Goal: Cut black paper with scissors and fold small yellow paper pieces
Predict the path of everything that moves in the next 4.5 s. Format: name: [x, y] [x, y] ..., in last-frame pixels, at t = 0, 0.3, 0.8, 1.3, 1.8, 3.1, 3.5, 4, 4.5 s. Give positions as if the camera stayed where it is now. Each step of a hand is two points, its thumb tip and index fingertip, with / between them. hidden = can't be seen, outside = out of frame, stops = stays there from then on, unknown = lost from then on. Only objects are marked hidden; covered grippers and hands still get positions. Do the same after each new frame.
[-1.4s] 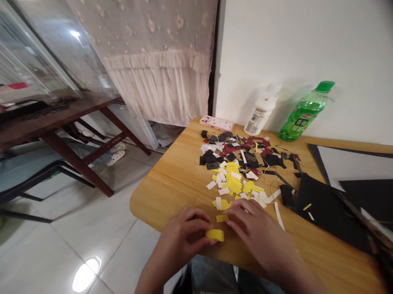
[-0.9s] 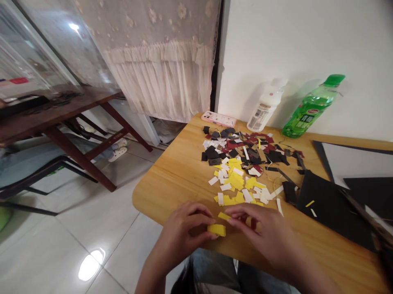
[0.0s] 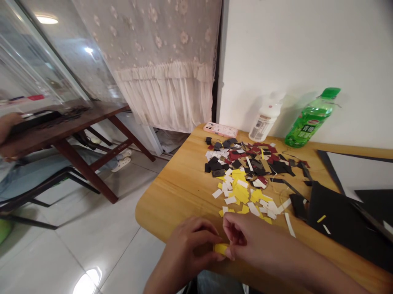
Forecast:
small yellow paper piece: hidden hidden hidden [242, 216] [242, 226] [222, 246] hidden hidden hidden
left hand: [229, 261]/[225, 245] [227, 259]/[222, 247] [228, 259]/[222, 245] [221, 256]/[221, 246] [222, 260]/[220, 246] [228, 259]/[222, 245] [227, 257]/[223, 247] [221, 253]/[219, 246] [224, 254]/[221, 245]
right hand: [235, 252]/[232, 247] [237, 218]/[236, 217] [247, 196]/[241, 196] [247, 213]/[236, 214] [248, 228]/[242, 219] [229, 255]/[230, 243] [228, 256]/[230, 241] [248, 227]/[244, 226] [245, 229]/[246, 232]

